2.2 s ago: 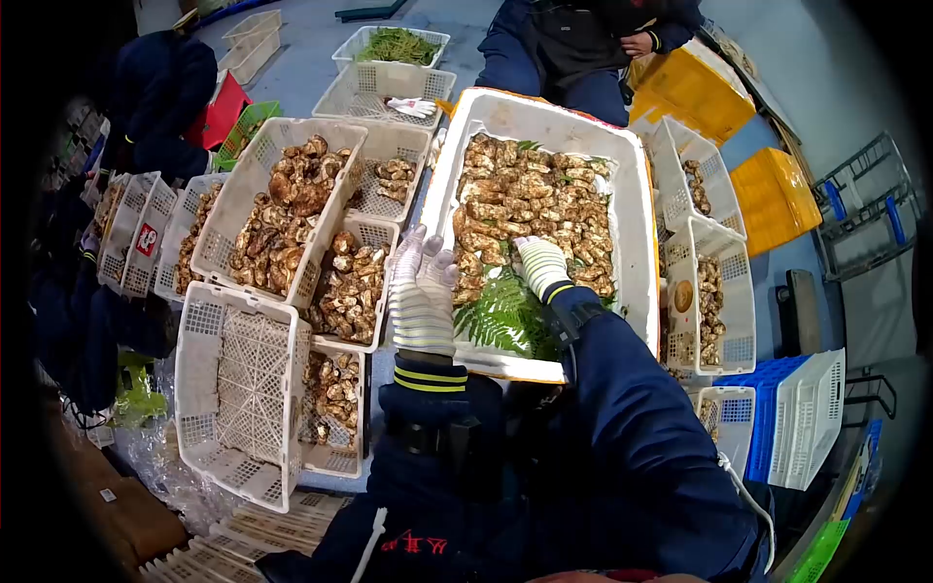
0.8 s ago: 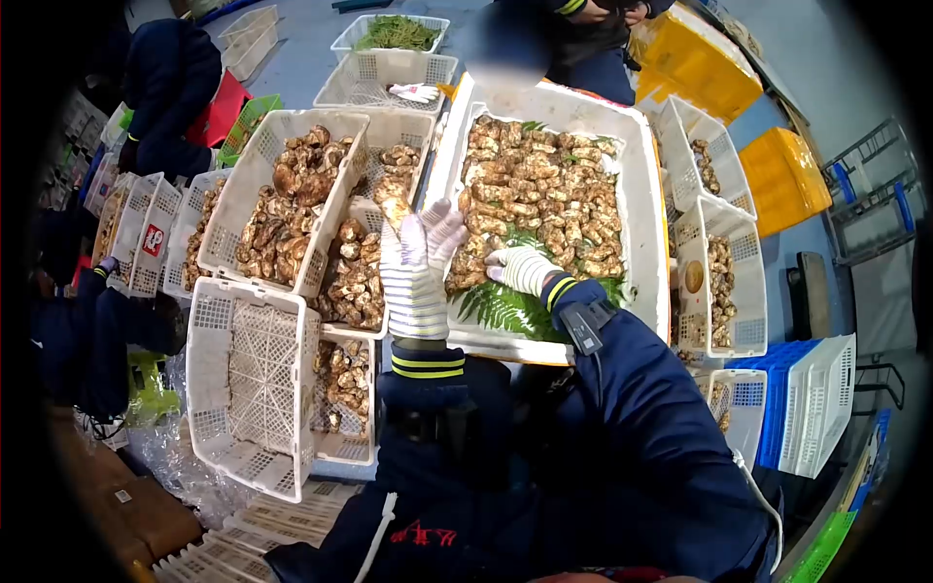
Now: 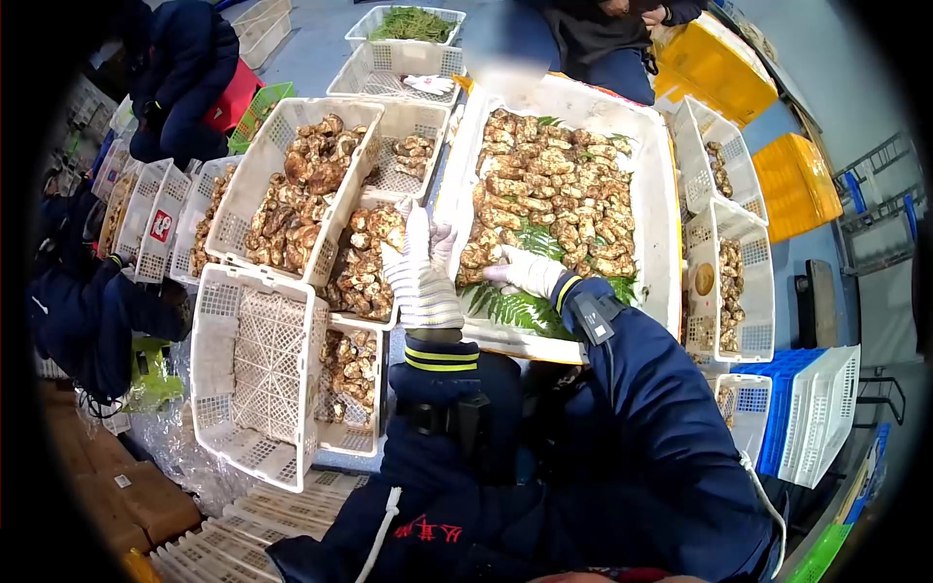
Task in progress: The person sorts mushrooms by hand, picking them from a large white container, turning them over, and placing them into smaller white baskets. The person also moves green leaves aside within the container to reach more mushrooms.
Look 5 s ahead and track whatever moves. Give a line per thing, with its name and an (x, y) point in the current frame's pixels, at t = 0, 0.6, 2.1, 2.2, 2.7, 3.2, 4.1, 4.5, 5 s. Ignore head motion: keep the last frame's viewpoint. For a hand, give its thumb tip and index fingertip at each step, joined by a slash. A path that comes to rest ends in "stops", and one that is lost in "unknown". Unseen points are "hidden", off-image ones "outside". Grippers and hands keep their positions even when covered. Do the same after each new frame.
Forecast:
pale brown mushroom: (394, 233) (388, 227) (380, 223) (386, 220) (349, 239) (361, 239) (419, 219) (443, 220) (441, 223)
long brown mushroom: (475, 257) (475, 257) (488, 234) (489, 234) (428, 208) hidden hidden hidden hidden
dark-capped mushroom: hidden hidden hidden hidden hidden (486, 213) (517, 218) (519, 232) (519, 236)
left hand: (439, 236)/(420, 213) (413, 218)/(409, 211) (407, 236)/(391, 218) (417, 228)/(396, 213) (372, 225)/(356, 220) (380, 238)/(358, 222) (444, 220)/(439, 203) (473, 222)/(459, 192) (492, 226)/(458, 192)
right hand: (487, 269)/(489, 260) (500, 245)/(506, 236) (504, 248)/(505, 219) (502, 250)/(506, 221) (445, 229)/(456, 185) (487, 257)/(495, 233) (540, 210)/(503, 223) (533, 212)/(497, 223) (494, 252)/(523, 221)

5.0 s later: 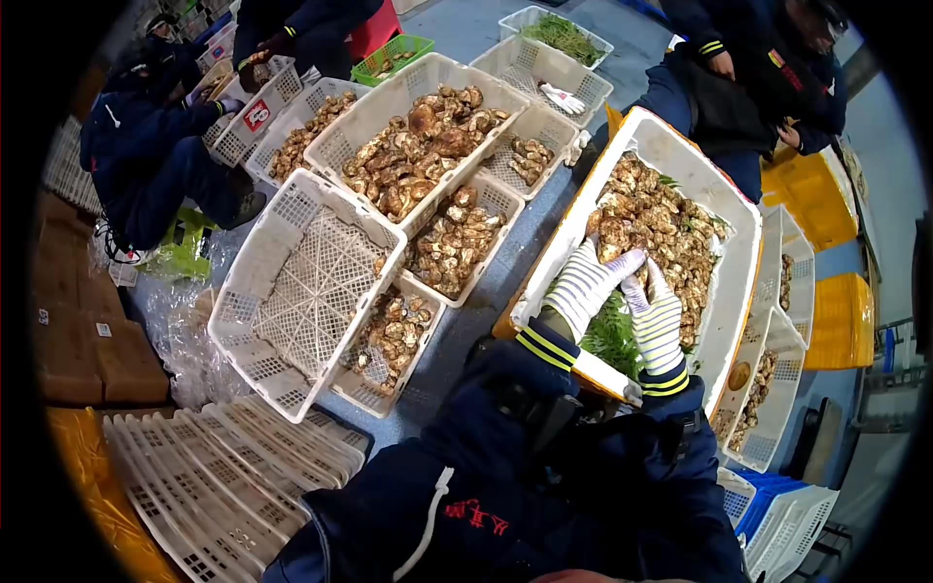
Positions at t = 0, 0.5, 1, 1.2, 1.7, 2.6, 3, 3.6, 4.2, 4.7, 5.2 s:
pale brown mushroom: (599, 233) (616, 245) (616, 250) (626, 253) (668, 295) (639, 271) (657, 297) (664, 303) (661, 299) (670, 302) (669, 299)
dark-capped mushroom: (641, 273) (653, 258) (667, 259) (654, 253) (740, 344) hidden hidden hidden hidden hidden hidden
large thick-stemmed mushroom: hidden hidden hidden hidden hidden hidden hidden hidden (699, 305) (734, 318) (696, 318)
left hand: (649, 255)/(618, 214) (623, 239)/(622, 214) (597, 224)/(627, 227) (598, 227)/(621, 215) (662, 270)/(671, 263) (663, 271)/(643, 257) (667, 266)/(660, 261) (679, 271)/(670, 265) (675, 274)/(663, 267) (676, 273)/(679, 267) (677, 263)/(700, 258)
right hand: (622, 277)/(644, 262) (675, 264)/(642, 249) (689, 265)/(650, 255) (668, 272)/(650, 256) (729, 354)/(745, 332) (729, 346)/(730, 331) (674, 319)/(675, 306) (668, 316)/(666, 313) (687, 333)/(695, 312) (733, 342)/(757, 313) (723, 330)/(726, 302)

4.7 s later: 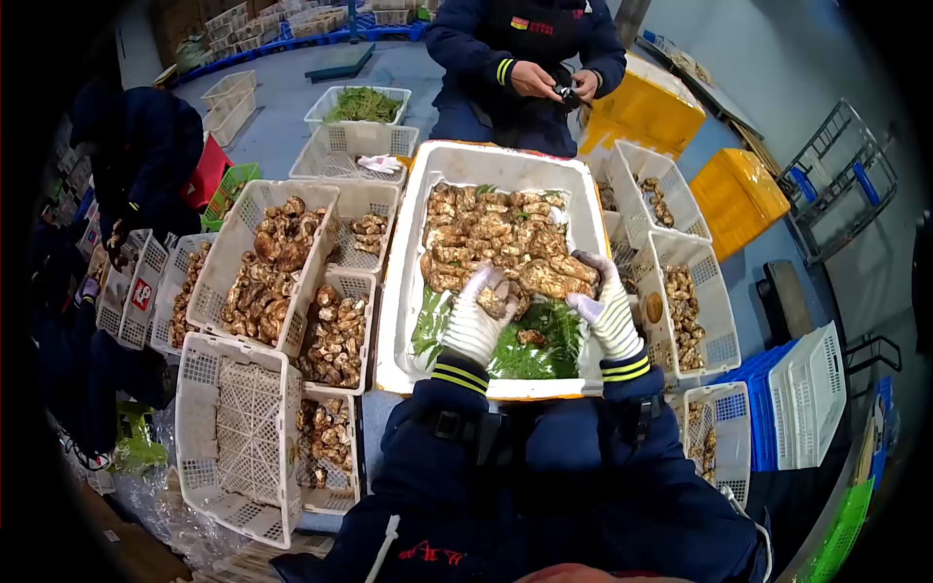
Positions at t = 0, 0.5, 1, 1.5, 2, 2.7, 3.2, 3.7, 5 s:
pale brown mushroom: (494, 299) (478, 300) (486, 300) (484, 299) (482, 303) (475, 291) (468, 288) (479, 289) hidden
large thick-stemmed mushroom: (558, 277) (519, 299) (521, 303) (572, 282) (663, 390) hidden hidden hidden hidden
small brown mushroom: (531, 337) (531, 337) (531, 337) (531, 337) (531, 337) (531, 337) (531, 335) (597, 278) hidden
left hand: (481, 273)/(488, 265) (462, 268)/(491, 249) (472, 269)/(497, 260) (471, 269)/(490, 259) (475, 274)/(483, 273) (441, 265)/(472, 264) (432, 271)/(467, 263) (454, 267)/(470, 266) (442, 280)/(447, 277)
right hand: (566, 298)/(583, 258) (545, 295)/(547, 267) (537, 289)/(538, 284) (589, 275)/(566, 294) (682, 394)/(659, 396) (594, 305)/(592, 290) (527, 335)/(531, 321) (602, 279)/(591, 276) (728, 402)/(718, 395)

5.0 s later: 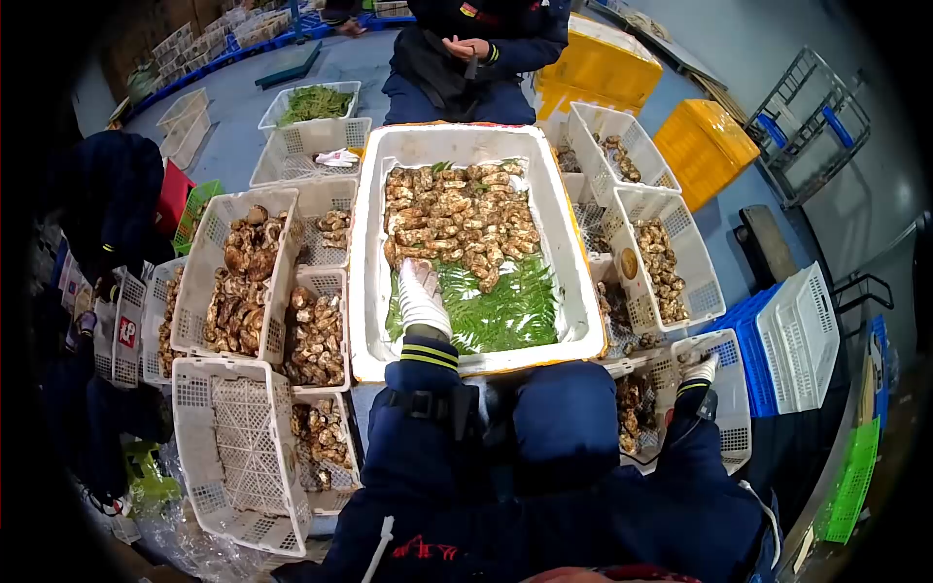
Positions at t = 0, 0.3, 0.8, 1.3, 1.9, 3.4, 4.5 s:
small tan mushroom: (487, 277) (487, 277) (476, 274) (445, 269) (412, 272) (423, 289) (405, 278)
left hand: (401, 263)/(408, 259) (404, 262)/(408, 258) (410, 261)/(403, 261) (426, 250)/(430, 247) (429, 254)/(418, 253) (395, 264)/(403, 258) (388, 254)/(391, 249)
right hand: (717, 351)/(705, 344) (652, 257)/(649, 252) (487, 279)/(483, 269) (473, 257)/(486, 251) (464, 249)/(461, 263) (527, 238)/(517, 235) (492, 264)/(482, 238)

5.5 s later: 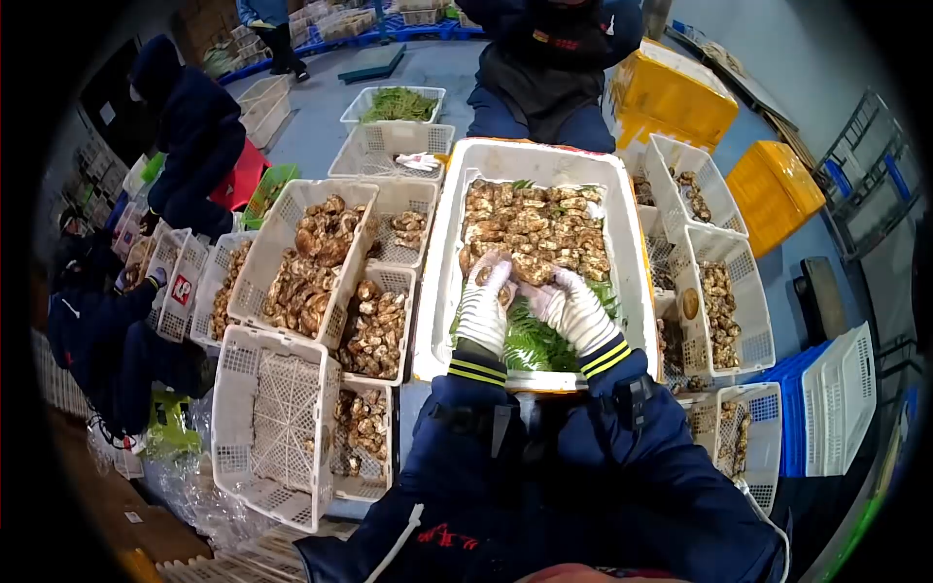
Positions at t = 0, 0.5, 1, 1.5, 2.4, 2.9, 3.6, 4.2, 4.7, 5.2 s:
small tan mushroom: (493, 281) (497, 277) (499, 277) (511, 298) hidden hidden hidden hidden hidden hidden
mottled brown mushroom: (532, 271) (534, 269) (533, 270) (532, 271) (522, 286) (534, 304) (538, 284) (553, 280) (551, 311) (545, 314)
left hand: (505, 266)/(496, 251) (523, 273)/(508, 250) (525, 277)/(511, 251) (519, 272)/(509, 251) (517, 272)/(508, 260) (527, 275)/(538, 276) (540, 280)/(543, 286) (548, 285)/(558, 298) (542, 289)/(550, 288) (541, 278)/(553, 286)
right hand: (557, 270)/(534, 270) (567, 258)/(538, 271) (553, 268)/(541, 264) (530, 286)/(543, 251) (539, 275)/(547, 257) (540, 275)/(549, 252) (551, 271)/(557, 241) (570, 264)/(539, 258) (568, 276)/(539, 283) (560, 276)/(526, 278)

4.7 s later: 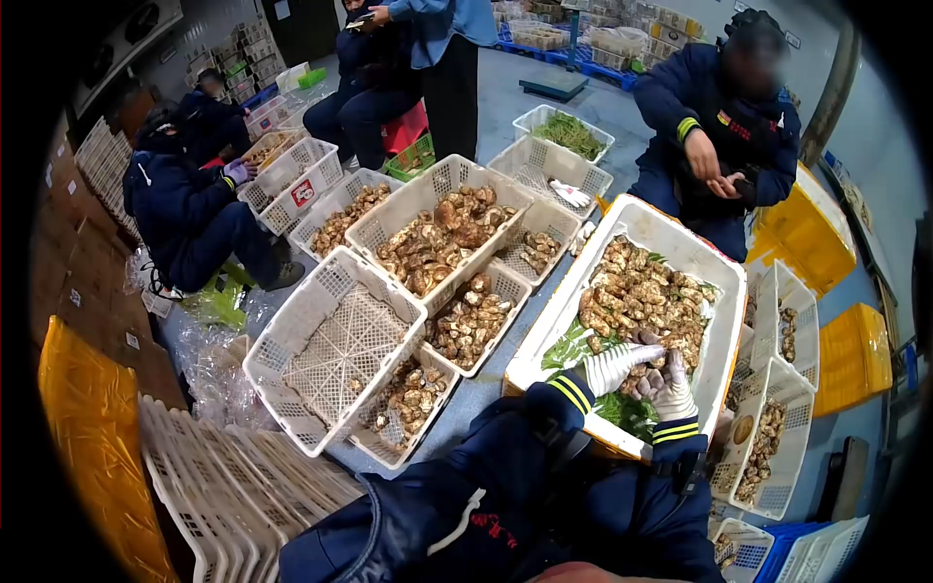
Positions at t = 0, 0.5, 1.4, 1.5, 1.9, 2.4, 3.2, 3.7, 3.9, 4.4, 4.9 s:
mottled brown mushroom: (653, 373) (650, 372) (645, 373) (646, 373) (641, 373) (639, 373) (634, 361) (630, 354) (632, 359) stops
left hand: (656, 351)/(660, 353) (663, 341)/(667, 352) (657, 338)/(660, 360) (658, 337)/(660, 362) (657, 338)/(660, 362) (654, 339)/(655, 363) (650, 346)/(642, 340) (639, 332)/(641, 330) (644, 334)/(645, 337) stops
right hand: (679, 350)/(652, 346) (676, 346)/(644, 338) (672, 344)/(640, 336) (673, 344)/(640, 338) (671, 343)/(640, 339) (675, 335)/(647, 337) (639, 353)/(662, 337) (645, 346)/(656, 329) stops

